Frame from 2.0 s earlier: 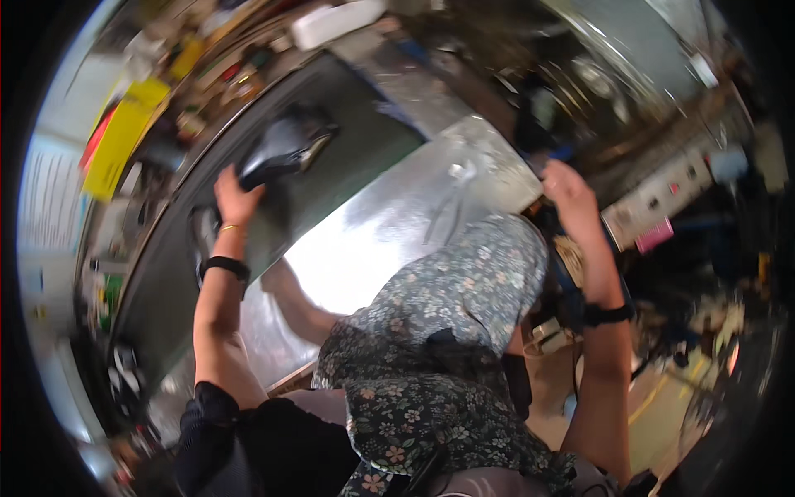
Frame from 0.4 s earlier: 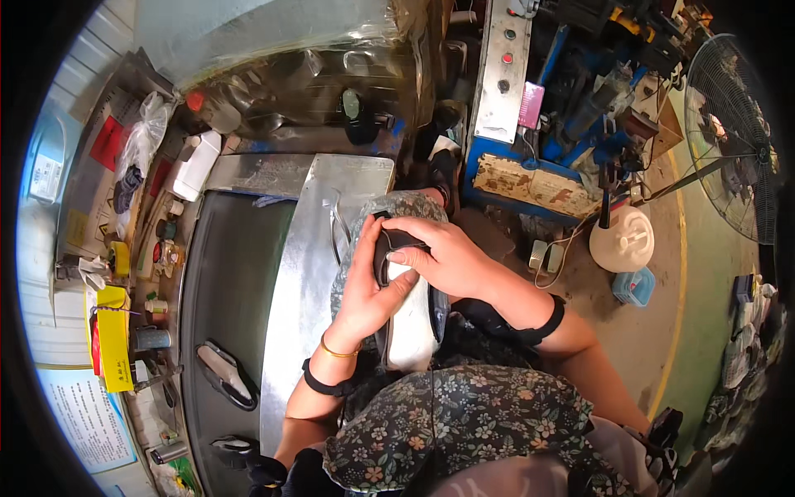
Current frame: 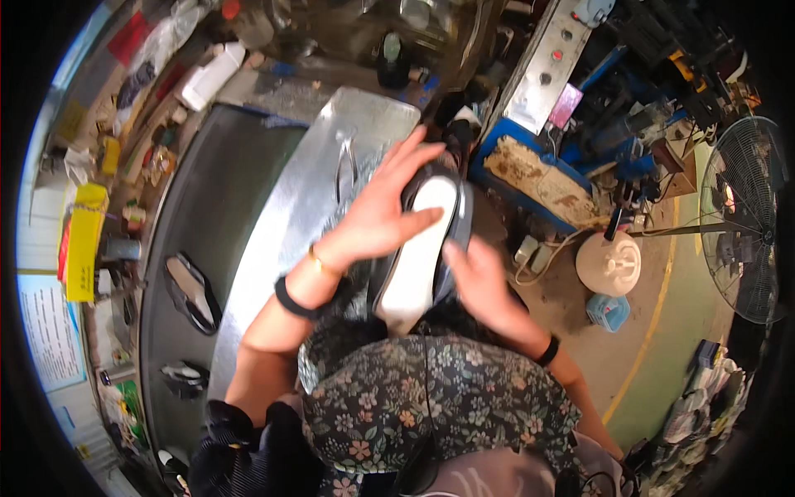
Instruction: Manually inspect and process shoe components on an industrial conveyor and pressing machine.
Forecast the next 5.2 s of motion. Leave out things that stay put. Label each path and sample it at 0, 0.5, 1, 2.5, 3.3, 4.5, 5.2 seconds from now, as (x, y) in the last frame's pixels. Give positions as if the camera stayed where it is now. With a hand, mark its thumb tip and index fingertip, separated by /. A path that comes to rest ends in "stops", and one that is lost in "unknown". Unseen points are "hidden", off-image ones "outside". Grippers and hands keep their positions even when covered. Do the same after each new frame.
black shoe on a last with white insole: (420, 248) (412, 247) (416, 241) (406, 249) (397, 261) (325, 49) (351, 63)
black shoe on a last with white insole: (193, 292) (193, 292) (193, 292) (193, 292) (193, 292) (193, 292) (203, 230)
left hand: (433, 205)/(432, 148) (416, 210)/(401, 164) (379, 182)/(392, 150) (402, 203)/(413, 174) (410, 222)/(408, 167) (310, 41)/(312, 29) (216, 233)/(191, 223)
right hand: (446, 239)/(446, 210) (435, 230)/(422, 216) (431, 246)/(448, 202) (417, 193)/(402, 182) (410, 239)/(411, 162) (384, 209)/(373, 195) (383, 200)/(377, 196)

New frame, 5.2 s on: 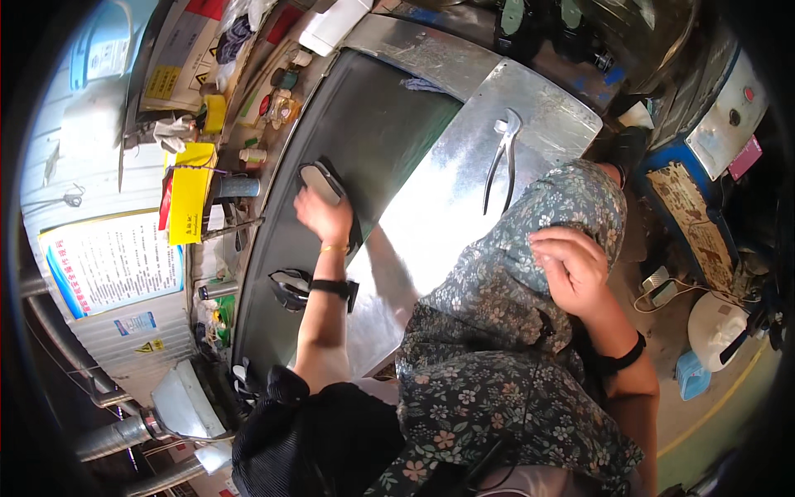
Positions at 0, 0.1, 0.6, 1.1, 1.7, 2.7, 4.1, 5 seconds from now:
black shoe on a last with white insole: (328, 196) (326, 204) (442, 214) (560, 373) (551, 367) (529, 333) (540, 354) (399, 332)
left hand: (344, 195)/(316, 182) (338, 213)/(323, 213) (419, 282)/(414, 230) (593, 260)/(608, 273) (571, 306)/(584, 251) (485, 259)/(530, 233) (583, 296)/(604, 262) (362, 263)/(378, 246)
right hand: (543, 252)/(538, 247) (541, 250)/(537, 246) (571, 254)/(594, 186) (557, 380)/(586, 350) (626, 319)/(607, 290) (566, 330)/(585, 282) (591, 288)/(571, 273) (523, 246)/(519, 231)

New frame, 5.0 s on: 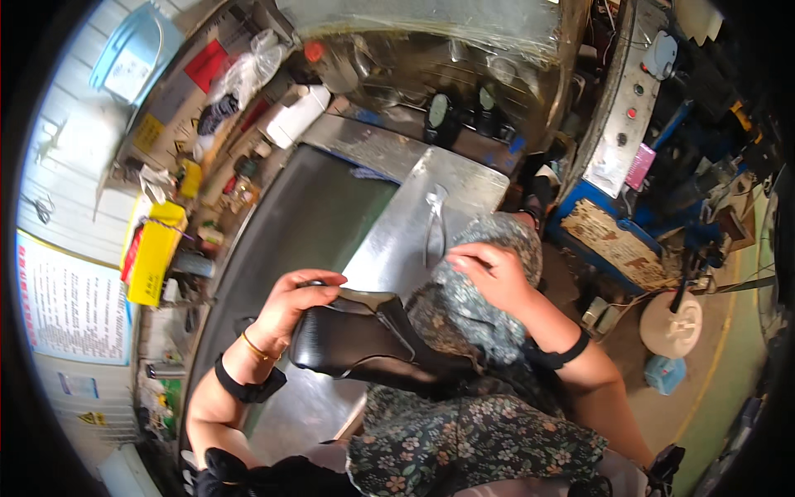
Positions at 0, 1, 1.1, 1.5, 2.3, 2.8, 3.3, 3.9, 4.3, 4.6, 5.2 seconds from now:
black shoe on a last with white insole: (370, 338) (407, 99) stops
black shoe on a last with white insole: (257, 345) (257, 345) (257, 345) (257, 345) (296, 281) (490, 319) (499, 316) (499, 312) (517, 322) (497, 329) (489, 314)
left hand: (334, 286)/(344, 279) (443, 139)/(437, 106) (436, 131)/(426, 104) (411, 165)/(397, 149) (293, 306)/(286, 281) (509, 330)/(494, 247) (521, 312)/(498, 239) (513, 312)/(495, 247) (526, 282)/(516, 242) (505, 296)/(493, 257) (457, 262)/(466, 241)
right hand: (457, 266)/(452, 256) (467, 288)/(457, 281) (466, 288)/(458, 283) (472, 273)/(464, 265) (462, 262)/(457, 248) (504, 304)/(506, 270) (508, 287)/(516, 268) (512, 309)/(524, 262) (558, 308)/(546, 286) (521, 310)/(512, 298) (503, 331)/(522, 285)

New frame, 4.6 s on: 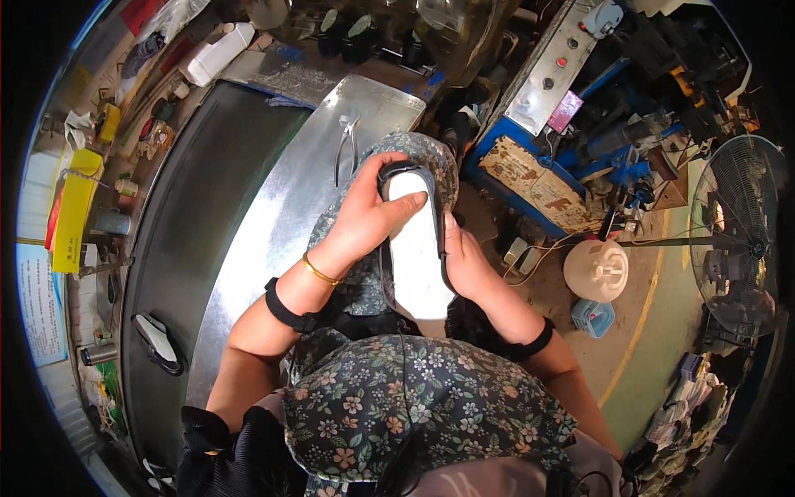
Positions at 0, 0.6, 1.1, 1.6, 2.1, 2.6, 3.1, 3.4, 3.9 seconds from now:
black shoe on a last with white insole: (415, 246) (408, 229) (413, 225) (413, 236) (416, 227) (411, 234) (414, 237) (407, 236) (416, 243)
left hand: (421, 198)/(407, 161) (368, 158)/(378, 144) (383, 236)/(367, 208) (407, 132)/(434, 144) (437, 177)/(447, 160) (438, 193)/(438, 156) (400, 181)/(417, 156) (406, 190)/(396, 169) (394, 306)/(383, 262)
right hand: (439, 221)/(429, 213) (421, 239)/(438, 195) (411, 236)/(447, 190) (411, 264)/(451, 207) (446, 161)/(424, 159) (440, 180)/(425, 155) (453, 164)/(427, 148) (431, 158)/(424, 144) (455, 160)/(443, 149)

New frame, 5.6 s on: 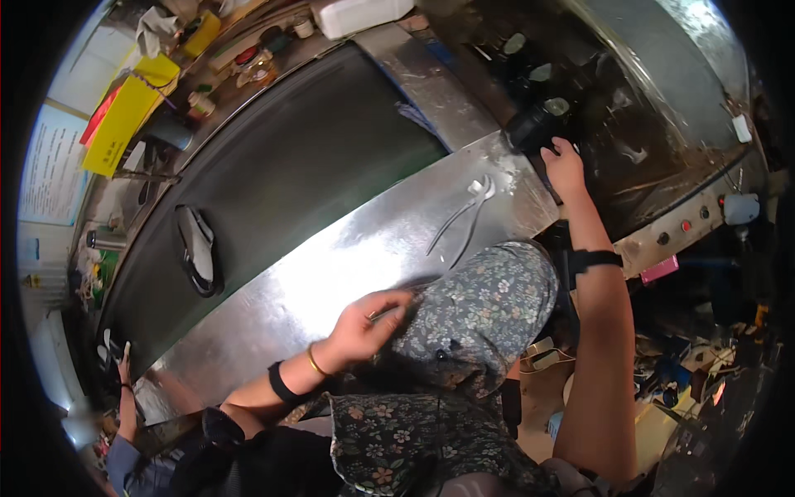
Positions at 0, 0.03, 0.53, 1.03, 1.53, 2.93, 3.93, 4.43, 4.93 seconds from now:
black shoe on a last with white insole: (197, 250) (197, 250) (199, 242) (426, 280) (492, 388) (486, 376) (483, 368) (487, 379) (486, 374)
left hand: (398, 311)/(406, 297) (384, 304)/(390, 291) (212, 248)/(209, 257) (370, 359)/(366, 303) (529, 314)/(539, 321) (511, 350)/(532, 309) (489, 325)/(502, 289) (540, 337)/(556, 308) (529, 354)/(552, 302)
right hand: (545, 150)/(563, 141) (540, 154)/(553, 144) (560, 360)/(559, 353) (570, 323)/(589, 284) (486, 408)/(516, 374) (509, 387)/(514, 358) (483, 389)/(528, 356) (546, 328)/(534, 304) (547, 338)/(558, 303)

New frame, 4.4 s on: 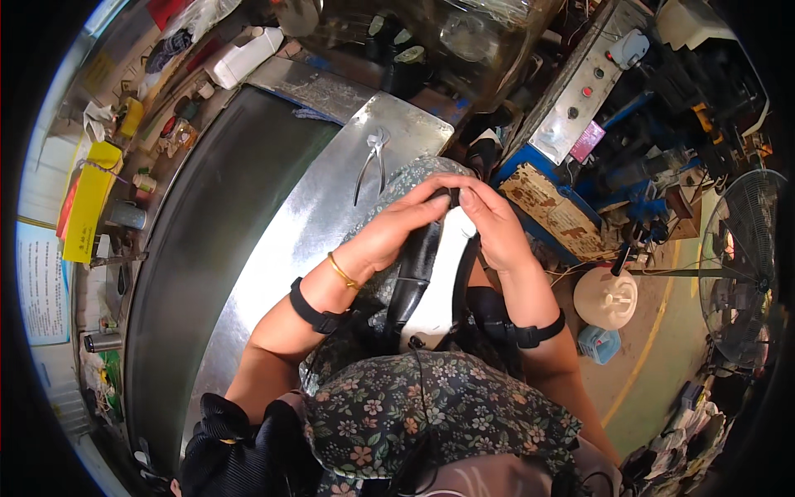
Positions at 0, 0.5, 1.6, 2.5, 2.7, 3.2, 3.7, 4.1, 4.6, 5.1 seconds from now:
black shoe on a last with white insole: (435, 273) (434, 272) (260, 190) (341, 43) stops
left hand: (453, 204)/(461, 182) (459, 231)/(457, 180) (203, 156)/(221, 160) (375, 49)/(375, 48) (431, 71)/(486, 86) (553, 454)/(634, 446) (557, 494)/(625, 476) (543, 488)/(610, 474) (581, 474)/(636, 460) outside
right hand: (457, 197)/(437, 185) (467, 208)/(461, 177) (393, 200)/(387, 190) (389, 216)/(376, 192) (386, 212)/(377, 189) (391, 193)/(386, 184) (390, 195)/(387, 190) (389, 194)/(385, 189) stops

